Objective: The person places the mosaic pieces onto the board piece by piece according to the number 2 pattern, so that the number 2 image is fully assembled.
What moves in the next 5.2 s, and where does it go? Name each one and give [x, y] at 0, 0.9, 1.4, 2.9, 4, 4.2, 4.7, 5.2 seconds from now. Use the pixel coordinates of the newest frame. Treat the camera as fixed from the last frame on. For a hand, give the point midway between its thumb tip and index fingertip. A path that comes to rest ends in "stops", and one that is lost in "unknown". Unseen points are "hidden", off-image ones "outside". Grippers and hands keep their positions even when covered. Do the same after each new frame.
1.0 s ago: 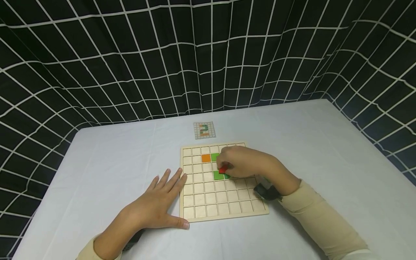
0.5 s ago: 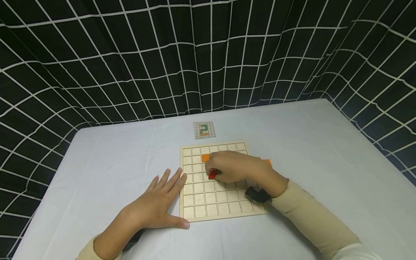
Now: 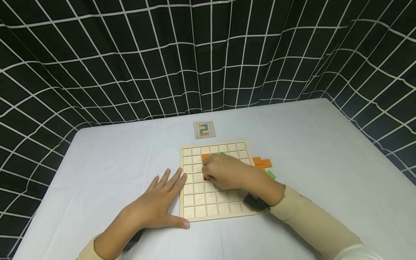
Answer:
light green square tile: [271, 175] [271, 175] [271, 175] [259, 180] [222, 188] [217, 188] [210, 188] [209, 187]
right hand: [215, 180] [231, 190] [274, 181] [264, 183] [229, 189] [224, 190] [216, 189] [218, 190]

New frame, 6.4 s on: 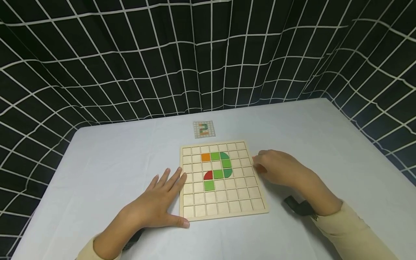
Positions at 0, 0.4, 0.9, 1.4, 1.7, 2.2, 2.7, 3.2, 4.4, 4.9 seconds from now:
orange square tile: [260, 169] [261, 170] [262, 170] [254, 179] [247, 185] [229, 195] [213, 202] [209, 199] stops
right hand: [265, 173] [267, 174] [265, 173] [256, 182] [250, 188] [233, 197] [219, 203] [215, 202] [263, 163] [264, 164]

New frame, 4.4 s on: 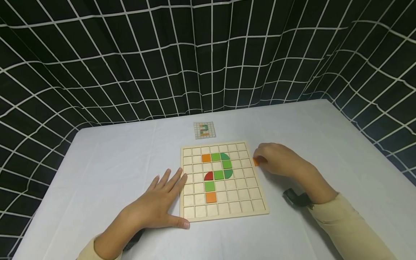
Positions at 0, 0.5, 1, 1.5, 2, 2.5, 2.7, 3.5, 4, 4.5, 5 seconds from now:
orange square tile: [257, 162] [258, 162] [255, 164] [240, 177] [234, 184] [226, 195] [223, 197] stops
right hand: [263, 163] [264, 165] [262, 167] [244, 181] [242, 187] [232, 197] [229, 199] [247, 189] [275, 167] [273, 168] [269, 168]

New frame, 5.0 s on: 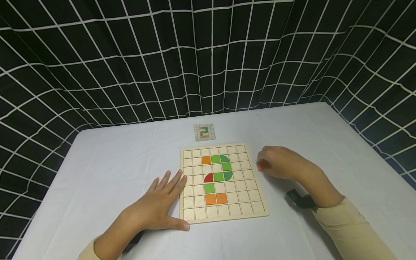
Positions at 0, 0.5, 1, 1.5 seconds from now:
orange square tile: [263, 165] [254, 171] [246, 178] [240, 186]
right hand: [268, 170] [261, 176] [251, 182] [245, 189]

